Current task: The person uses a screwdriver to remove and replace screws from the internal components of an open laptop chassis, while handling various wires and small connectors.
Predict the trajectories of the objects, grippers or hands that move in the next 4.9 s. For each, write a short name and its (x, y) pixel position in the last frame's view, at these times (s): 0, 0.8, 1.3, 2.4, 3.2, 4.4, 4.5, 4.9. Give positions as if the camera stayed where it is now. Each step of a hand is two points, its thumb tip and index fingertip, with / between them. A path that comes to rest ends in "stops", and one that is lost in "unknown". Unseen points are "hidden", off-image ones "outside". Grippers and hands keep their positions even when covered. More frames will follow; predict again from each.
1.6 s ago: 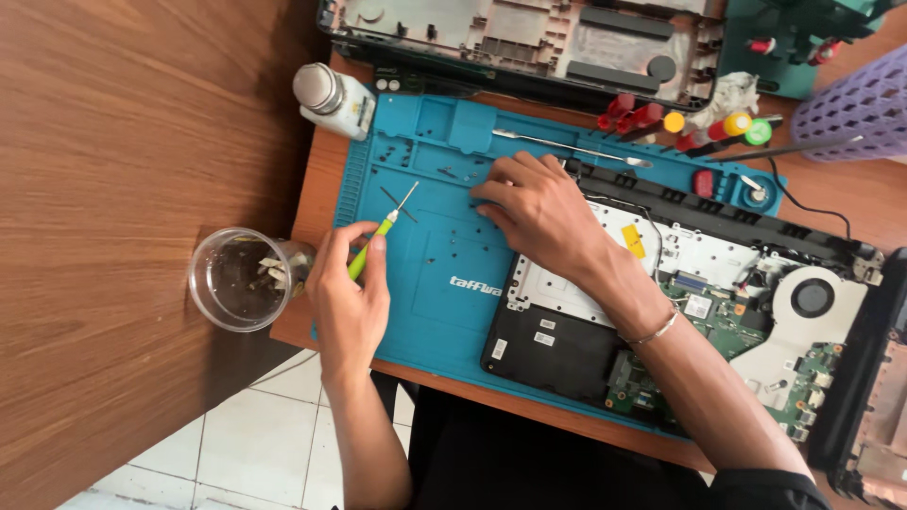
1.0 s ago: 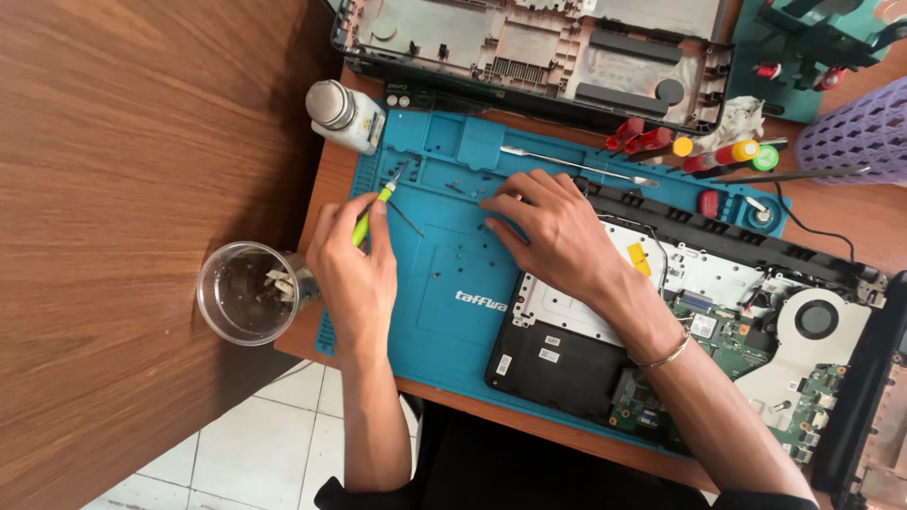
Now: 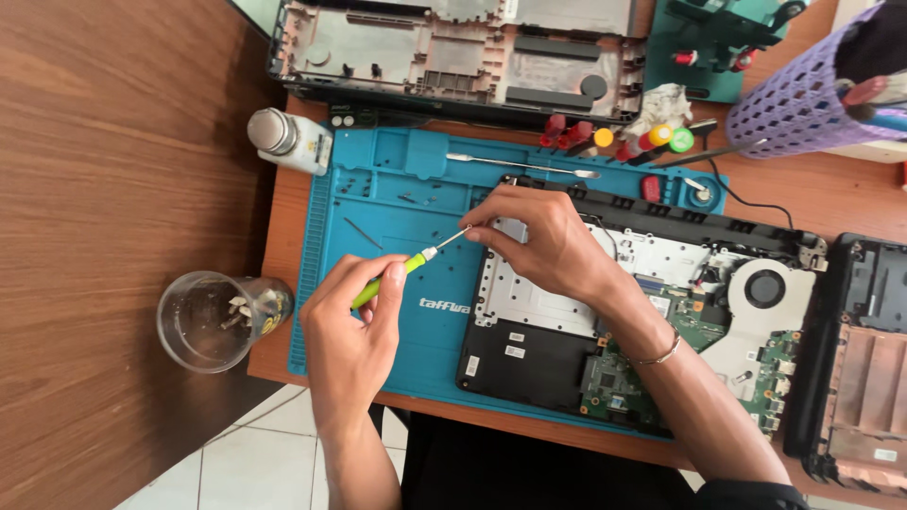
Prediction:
green-handled screwdriver: (407, 265) (442, 258) (483, 199) hidden hidden hidden hidden hidden
left hand: (399, 263)/(403, 259) (442, 259)/(441, 246) (476, 202)/(468, 198) (496, 190)/(479, 194) (489, 194)/(494, 186) (491, 197)/(493, 191) (492, 197)/(493, 193) (499, 188)/(499, 190)
right hand: (471, 238)/(468, 222) (502, 247)/(503, 235) (527, 226)/(528, 197) (533, 230)/(523, 201) (533, 230)/(519, 198) stops

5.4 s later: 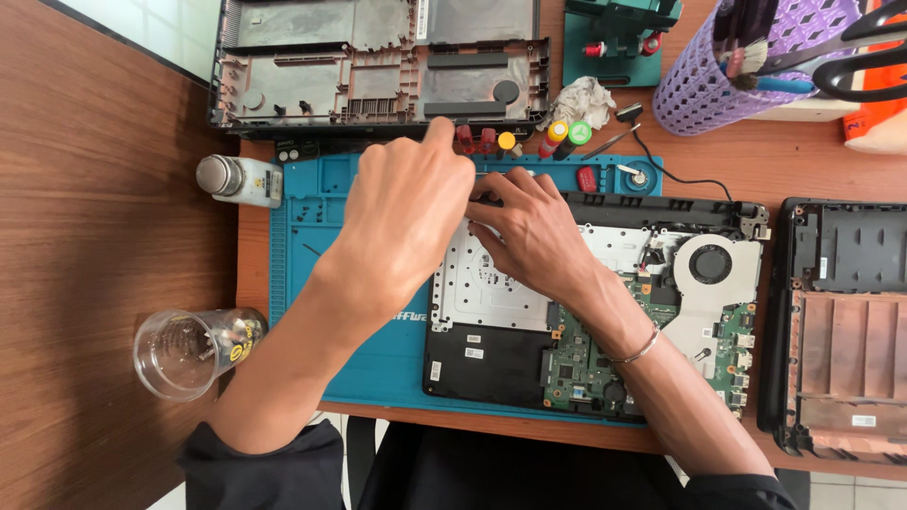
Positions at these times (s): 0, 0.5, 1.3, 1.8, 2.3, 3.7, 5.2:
right hand: (476, 231)/(467, 214) (476, 232)/(462, 208) (477, 234)/(461, 204) (477, 234)/(463, 205) (477, 235)/(462, 205) (475, 231)/(465, 195) (476, 230)/(467, 195)

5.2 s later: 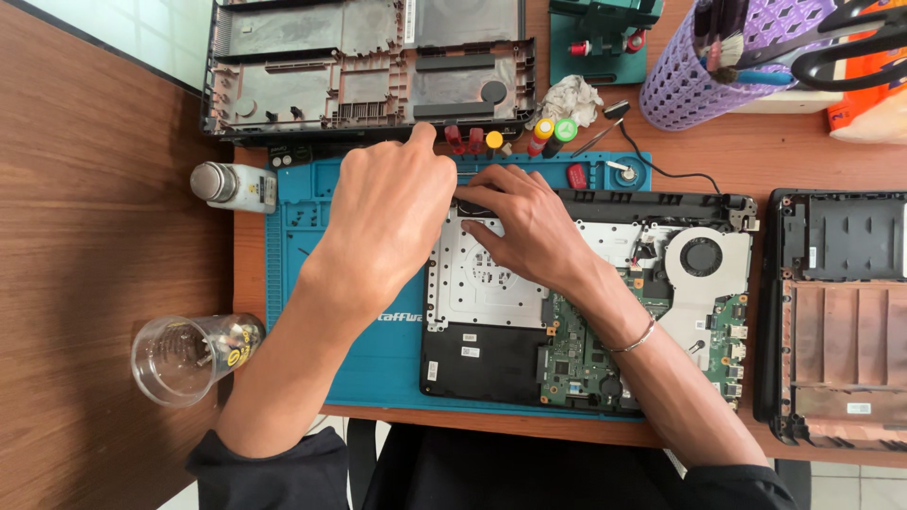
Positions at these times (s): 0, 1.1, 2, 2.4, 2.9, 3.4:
green-handled screwdriver: hidden hidden hidden hidden (318, 265) (326, 283)
left hand: (416, 191)/(414, 193) (419, 204)/(426, 193) (420, 199)/(420, 197) (414, 212)/(404, 209) (318, 271)/(314, 278) (333, 293)/(323, 293)
right hand: (466, 228)/(456, 194) (468, 228)/(465, 201) (467, 229)/(457, 195) (452, 225)/(455, 212) (400, 252)/(397, 247) (433, 253)/(410, 233)

